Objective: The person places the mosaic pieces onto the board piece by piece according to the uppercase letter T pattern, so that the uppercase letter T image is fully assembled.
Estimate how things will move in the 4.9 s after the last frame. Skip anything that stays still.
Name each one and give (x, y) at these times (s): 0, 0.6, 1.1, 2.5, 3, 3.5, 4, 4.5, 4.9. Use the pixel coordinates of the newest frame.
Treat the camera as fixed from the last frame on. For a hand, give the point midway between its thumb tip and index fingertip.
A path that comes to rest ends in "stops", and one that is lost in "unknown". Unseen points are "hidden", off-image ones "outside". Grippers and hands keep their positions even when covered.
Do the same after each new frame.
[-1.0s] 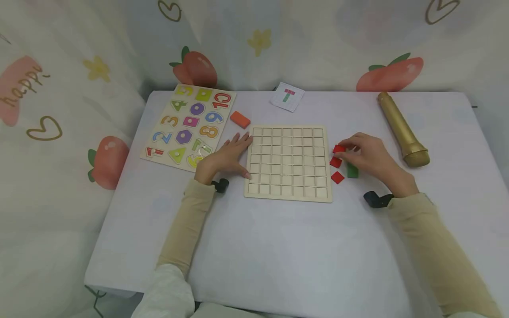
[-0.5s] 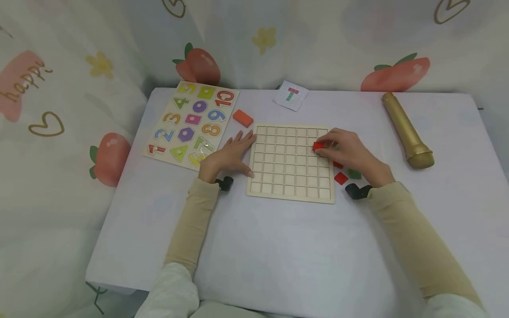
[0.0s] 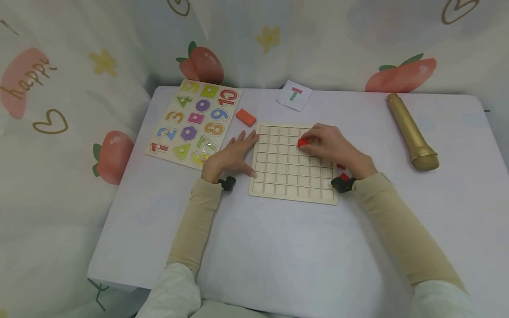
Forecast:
red square tile: (303, 142) (289, 139) (284, 139) stops
red square tile: (341, 166) (341, 166) (341, 166) (341, 166) (341, 166) (343, 163) (343, 163) (345, 158) (332, 149)
right hand: (311, 145) (297, 141) (292, 140) (337, 148) (355, 159) (349, 164) (351, 165) (353, 161) (340, 152)

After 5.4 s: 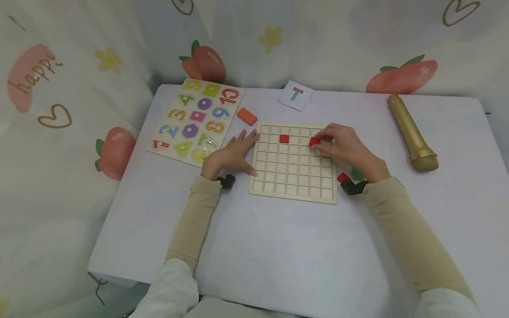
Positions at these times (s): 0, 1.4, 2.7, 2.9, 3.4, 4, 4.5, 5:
red square tile: (314, 141) (294, 139) (298, 139) stops
red square tile: (343, 178) hidden (344, 179) (345, 178) (345, 179) (347, 179) (339, 166) (326, 151)
right hand: (323, 145) (303, 140) (351, 172) (351, 178) (352, 181) (356, 176) (349, 163) (336, 152)

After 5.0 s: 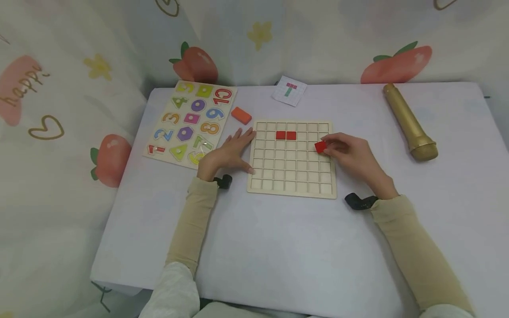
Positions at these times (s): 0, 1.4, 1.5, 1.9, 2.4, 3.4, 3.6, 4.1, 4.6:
red square tile: (321, 147) (301, 135) (301, 135) (305, 135) stops
green square tile: hidden hidden hidden hidden hidden (346, 145) (348, 145) (345, 142) (328, 141)
right hand: (333, 147) (313, 135) (313, 135) (322, 137) (341, 141) (357, 147) (358, 147) (357, 145) (337, 142)

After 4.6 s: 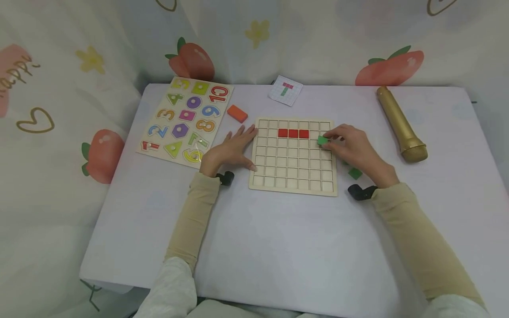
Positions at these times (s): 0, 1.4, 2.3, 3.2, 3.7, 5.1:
green square tile: (323, 140) (293, 142) stops
green square tile: (349, 160) (349, 160) (349, 160) (349, 160) (350, 160) (316, 150)
right hand: (332, 142) (303, 143) (319, 145) (351, 159) (358, 161) (323, 152)

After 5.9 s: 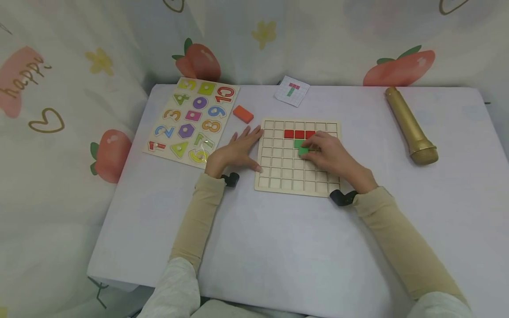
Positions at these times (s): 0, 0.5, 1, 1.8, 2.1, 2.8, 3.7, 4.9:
green square tile: (363, 175) (363, 175) (363, 175) (363, 175) (363, 175) (361, 174) (339, 164) (301, 163)
right hand: (311, 153) (307, 154) (320, 156) (348, 166) (359, 170) (371, 176) (348, 166) (311, 164)

